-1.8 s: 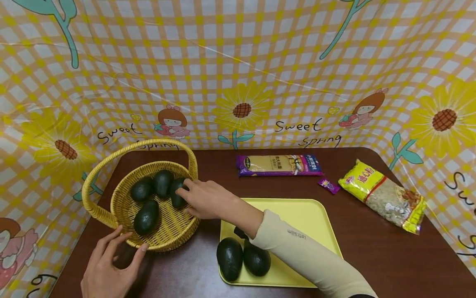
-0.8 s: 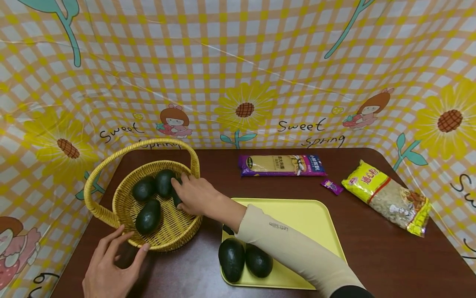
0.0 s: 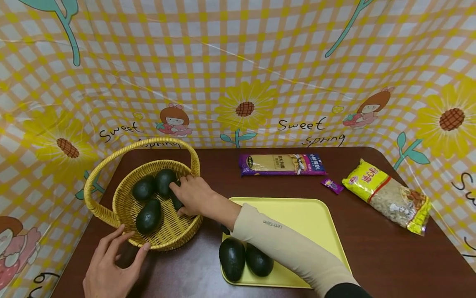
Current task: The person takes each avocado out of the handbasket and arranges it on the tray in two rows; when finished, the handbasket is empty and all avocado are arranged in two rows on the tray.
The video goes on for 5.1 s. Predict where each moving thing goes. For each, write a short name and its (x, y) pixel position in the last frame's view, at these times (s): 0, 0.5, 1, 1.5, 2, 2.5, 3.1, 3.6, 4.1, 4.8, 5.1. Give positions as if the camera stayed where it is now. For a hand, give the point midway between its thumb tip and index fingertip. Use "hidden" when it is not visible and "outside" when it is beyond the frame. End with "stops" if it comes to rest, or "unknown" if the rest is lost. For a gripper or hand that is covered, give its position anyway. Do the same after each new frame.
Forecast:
dark green avocado: (177, 199) (177, 200) (177, 201) (179, 201) (181, 202) (183, 202) (194, 197) (200, 198) (209, 201) (222, 204) (231, 205)
right hand: (189, 199) (188, 200) (188, 201) (188, 202) (190, 203) (193, 203) (202, 198) (208, 198) (217, 200) (231, 204) (240, 205)

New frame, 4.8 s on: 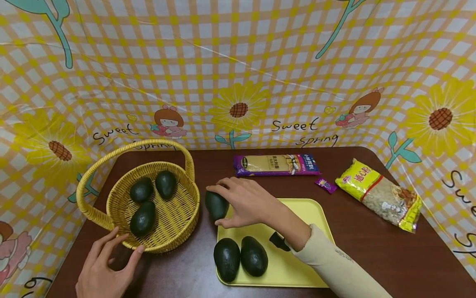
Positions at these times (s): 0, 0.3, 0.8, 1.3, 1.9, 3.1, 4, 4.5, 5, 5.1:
dark green avocado: (216, 204) (226, 206) (236, 208) (242, 210) (248, 214) (263, 222) (270, 231) (274, 236) (276, 241) (276, 242)
right hand: (225, 205) (234, 205) (244, 208) (249, 210) (256, 214) (271, 222) (277, 230) (281, 235) (283, 240) (282, 241)

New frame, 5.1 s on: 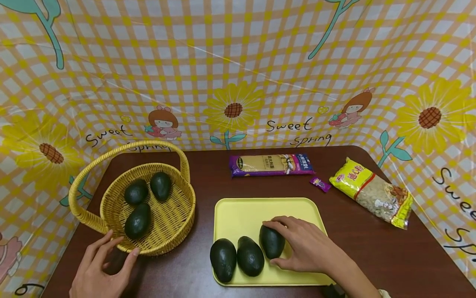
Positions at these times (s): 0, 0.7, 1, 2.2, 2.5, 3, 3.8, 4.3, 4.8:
dark green avocado: (272, 241) (274, 250) (275, 252) (277, 256) stops
right hand: (278, 240) (281, 248) (281, 251) (282, 258) (282, 257) (283, 254) (276, 247) (269, 242) (263, 236)

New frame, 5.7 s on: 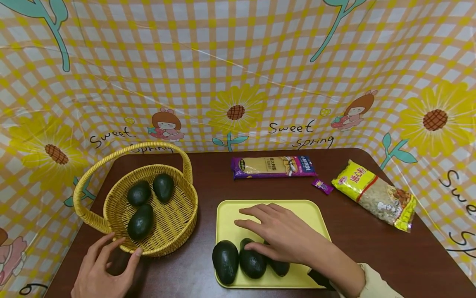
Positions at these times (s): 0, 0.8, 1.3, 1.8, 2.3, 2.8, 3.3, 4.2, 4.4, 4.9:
right hand: (252, 234) (243, 230) (235, 229) (229, 228) (223, 226) (215, 227) (207, 225) (190, 225) (187, 226) (177, 226)

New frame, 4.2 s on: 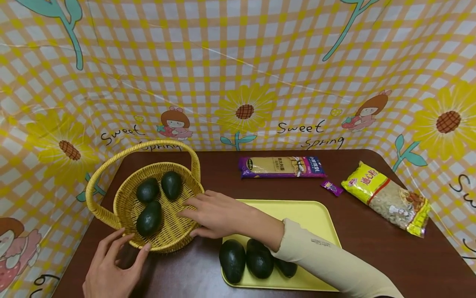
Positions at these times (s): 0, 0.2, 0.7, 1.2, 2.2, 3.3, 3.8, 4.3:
dark green avocado: (149, 219) (149, 219) (149, 219) (149, 219) (149, 219) (150, 227) (152, 227) (157, 225)
right hand: (198, 224) (195, 224) (185, 224) (175, 225) (165, 222) (161, 234) (163, 233) (167, 229)

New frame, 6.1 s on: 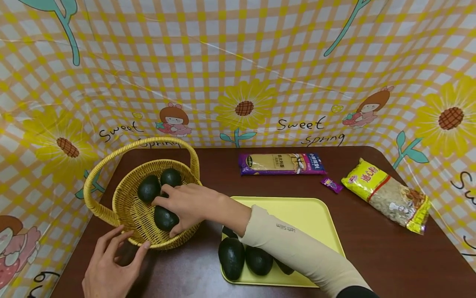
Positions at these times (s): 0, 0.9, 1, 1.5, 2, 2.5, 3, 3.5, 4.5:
dark green avocado: (166, 217) (179, 214) (179, 214) (186, 213) (197, 209) (210, 205) (218, 202) (225, 202) (236, 204)
right hand: (176, 218) (188, 216) (189, 216) (194, 216) (205, 212) (217, 208) (226, 206) (233, 205) (243, 207)

